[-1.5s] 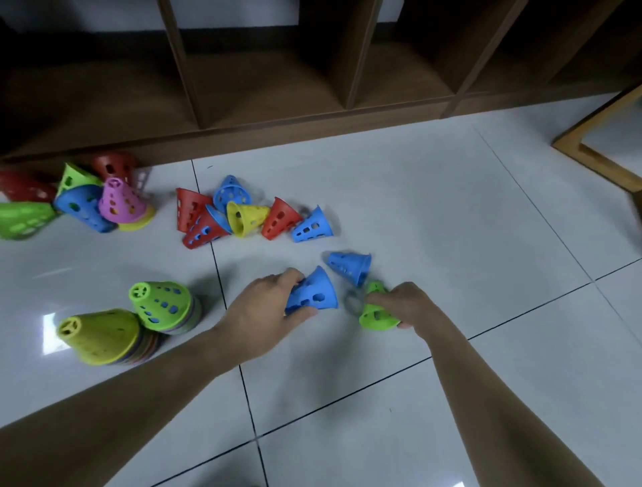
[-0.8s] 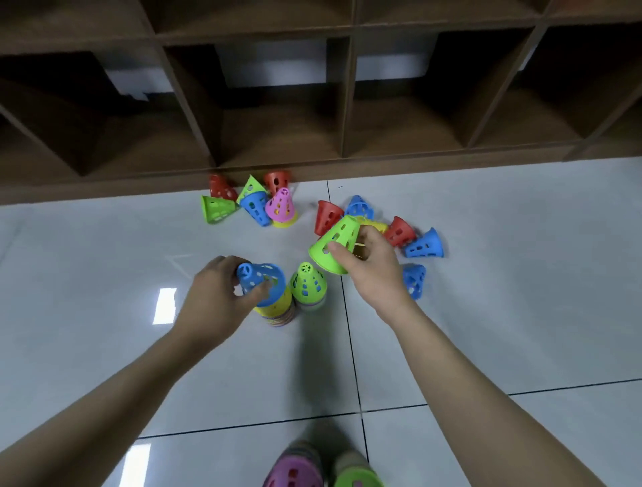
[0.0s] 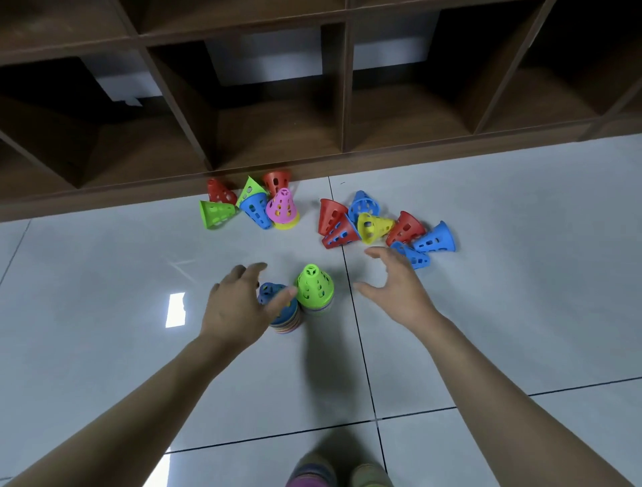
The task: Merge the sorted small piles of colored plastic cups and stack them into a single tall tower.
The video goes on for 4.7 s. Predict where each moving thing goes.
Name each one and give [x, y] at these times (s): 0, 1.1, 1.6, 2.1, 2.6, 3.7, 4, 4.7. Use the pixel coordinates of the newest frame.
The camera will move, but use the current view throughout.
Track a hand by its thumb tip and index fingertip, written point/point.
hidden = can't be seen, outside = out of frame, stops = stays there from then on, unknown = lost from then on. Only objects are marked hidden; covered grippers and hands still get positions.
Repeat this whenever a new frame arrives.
blue perforated plastic cup: [412, 256] [393, 271] [386, 270] [336, 259] [310, 280] [362, 291] [350, 285] [342, 283]
red perforated plastic cup: [340, 234] [345, 248] [294, 249] [244, 288] [276, 304] [314, 310] stops
blue perforated plastic cup: hidden [378, 240] [322, 265] [322, 265] [322, 265] [322, 265] [322, 265] [318, 260]
stack of multicolored plastic cups: [316, 293] [316, 293] [316, 293] [316, 293] [316, 293] [348, 293] [344, 294] [340, 292]
left hand: [291, 288]/[266, 269] [345, 264]/[349, 221] [300, 245]/[286, 236] [246, 289]/[237, 280] [276, 312]/[272, 286] [322, 320]/[306, 296] [293, 292]/[297, 304] [310, 277]/[306, 250]
right hand: [355, 284]/[365, 254] [378, 280]/[402, 267] [390, 276]/[393, 268] [342, 269]/[344, 249] [310, 283]/[315, 263] [364, 300]/[359, 276] [344, 294]/[350, 268] [377, 293]/[392, 257]

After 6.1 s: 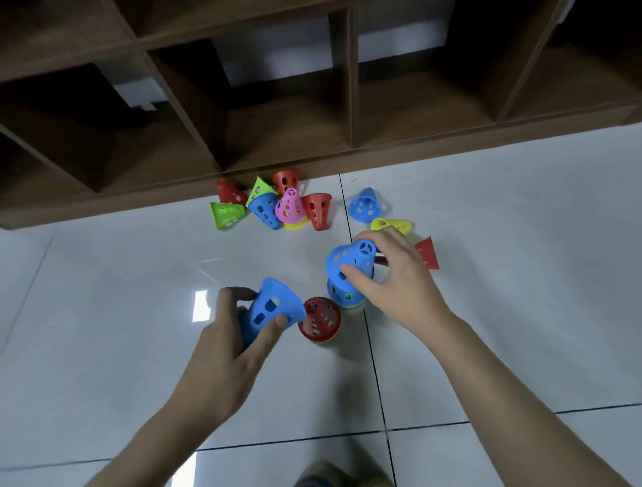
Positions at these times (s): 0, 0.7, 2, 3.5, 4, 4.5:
blue perforated plastic cup: [269, 311] [321, 315] [321, 315] hidden hidden hidden
blue perforated plastic cup: [351, 263] [347, 289] [347, 289] [347, 289] hidden hidden
yellow perforated plastic cup: [391, 227] [391, 227] [398, 234] [320, 318] stops
red perforated plastic cup: [426, 253] [426, 253] [475, 282] [357, 262] [348, 285] [347, 287]
left hand: [279, 318]/[261, 304] [323, 322]/[318, 301] [403, 245]/[378, 232] [323, 328]/[314, 298] [290, 256]/[282, 233] [305, 215]/[292, 188]
right hand: [347, 270]/[354, 247] [383, 262]/[387, 247] [443, 290]/[460, 289] [350, 262]/[360, 247] [350, 275]/[357, 260] [392, 255]/[392, 263]

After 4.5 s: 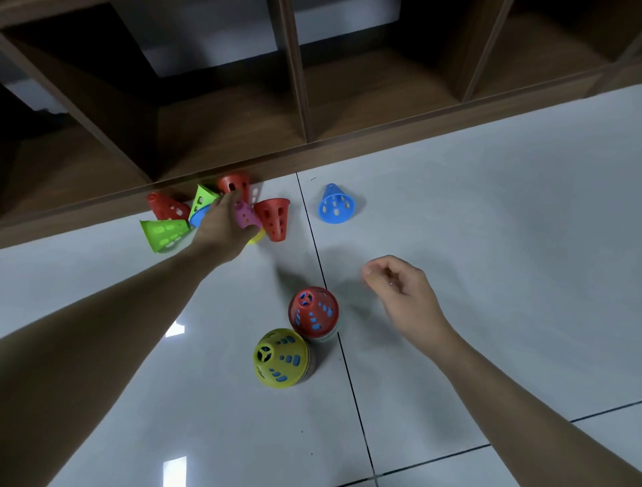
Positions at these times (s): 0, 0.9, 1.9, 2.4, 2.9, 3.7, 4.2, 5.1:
blue perforated plastic cup: [336, 204] [341, 220] [325, 265] [310, 307] stops
pink perforated plastic cup: [245, 214] [236, 333] [211, 343] [234, 364] [281, 353] [285, 355] [285, 355] hidden
yellow perforated plastic cup: [257, 237] hidden [216, 360] [216, 360] [216, 360] [234, 338] [239, 335] [282, 358]
red perforated plastic cup: [274, 218] [274, 218] [274, 218] [274, 218] [274, 218] [274, 218] [249, 232] [238, 240]
left hand: [257, 226]/[239, 196] [229, 337]/[225, 319] [221, 353]/[207, 336] [243, 384]/[231, 355] [287, 373]/[271, 338] [246, 337]/[228, 322] [246, 341]/[229, 323] [285, 379]/[270, 344]
right hand: [361, 270]/[363, 279] [328, 224]/[337, 217] [311, 269]/[319, 244] [302, 323]/[300, 292] [301, 323]/[301, 288] [298, 251]/[298, 254] [239, 265]/[255, 229] [236, 259]/[228, 213]

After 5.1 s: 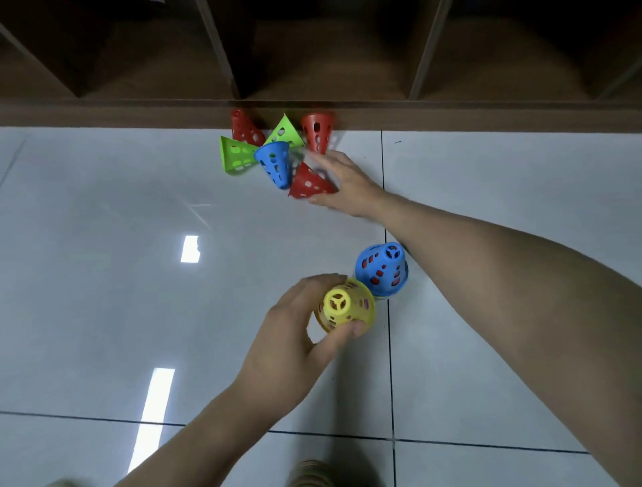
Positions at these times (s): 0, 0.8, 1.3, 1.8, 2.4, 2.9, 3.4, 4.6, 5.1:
red perforated plastic cup: [310, 183] [355, 166] [428, 219] [381, 268] [382, 268] [381, 268] [381, 268] [381, 268] hidden
blue perforated plastic cup: [275, 164] [275, 164] [283, 182] [271, 254] [334, 298] [342, 311] stops
green perforated plastic cup: [238, 155] [238, 155] [238, 155] [238, 155] [238, 155] [238, 155] [240, 153] [219, 297] [285, 287]
green perforated plastic cup: [285, 133] [285, 133] [285, 133] [285, 133] [285, 133] [285, 133] [273, 150] [461, 173] [385, 264]
left hand: [360, 325]/[350, 288] [262, 196]/[268, 157] [264, 190]/[270, 162] [277, 276]/[270, 248] [354, 332]/[339, 278] [294, 274]/[292, 227] [242, 171]/[235, 130] [240, 303]/[202, 313] [314, 315]/[295, 279]
right hand: [308, 200]/[310, 152] [359, 180]/[365, 167] [441, 217]/[440, 216] [377, 274]/[383, 250] [376, 273]/[386, 242] [349, 194]/[356, 184] [272, 165]/[274, 123] [448, 193]/[442, 194] [375, 284]/[390, 246]

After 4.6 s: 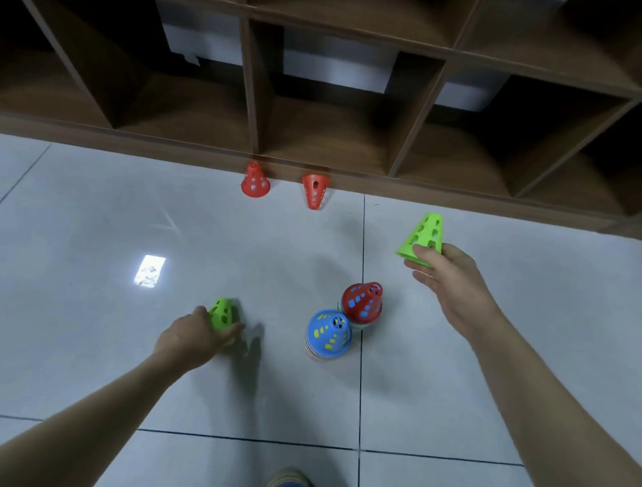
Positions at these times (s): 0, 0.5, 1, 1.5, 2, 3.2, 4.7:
green perforated plastic cup: [222, 314] [299, 306] [333, 321] [330, 331] [330, 331] [330, 331] hidden
green perforated plastic cup: [423, 239] [368, 298] [366, 300] [363, 301] [363, 301] [363, 301] hidden
red perforated plastic cup: [255, 180] [255, 180] [255, 180] [255, 180] [257, 182] [265, 250] [335, 333]
red perforated plastic cup: [315, 190] [315, 190] [315, 190] [315, 190] [315, 190] [351, 236] [364, 298]
left hand: [242, 321]/[205, 328] [320, 327]/[308, 300] [347, 346]/[339, 310] [287, 270]/[278, 241] [256, 196]/[257, 157] [260, 249]/[260, 238] [342, 338]/[342, 320]
right hand: [414, 251]/[410, 251] [358, 312]/[371, 284] [362, 315]/[369, 290] [349, 237]/[346, 224] [332, 209]/[331, 180] [350, 232]/[365, 232] [356, 315]/[370, 283]

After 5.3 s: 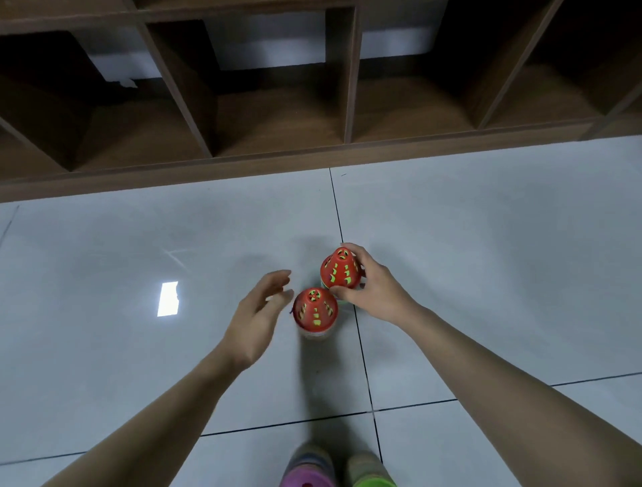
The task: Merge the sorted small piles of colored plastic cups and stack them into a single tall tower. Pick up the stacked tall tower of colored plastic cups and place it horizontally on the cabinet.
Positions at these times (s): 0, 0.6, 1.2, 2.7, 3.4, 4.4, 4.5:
red perforated plastic cup: [341, 269] [359, 264] [384, 264] [358, 208] [318, 251] [311, 288] [309, 290]
stack of multicolored plastic cups: [340, 280] [345, 278] [353, 270] [324, 248] [320, 283] [314, 308] [313, 312]
left hand: [292, 291]/[295, 274] [302, 248]/[315, 264] [329, 238]/[335, 266] [307, 314]/[294, 258] [316, 330]/[302, 289] [303, 331]/[302, 263] [303, 325]/[308, 270]
right hand: [327, 292]/[338, 249] [346, 285]/[356, 251] [362, 280]/[379, 250] [299, 246]/[343, 206] [284, 286]/[327, 241] [317, 303]/[334, 263] [318, 303]/[327, 268]

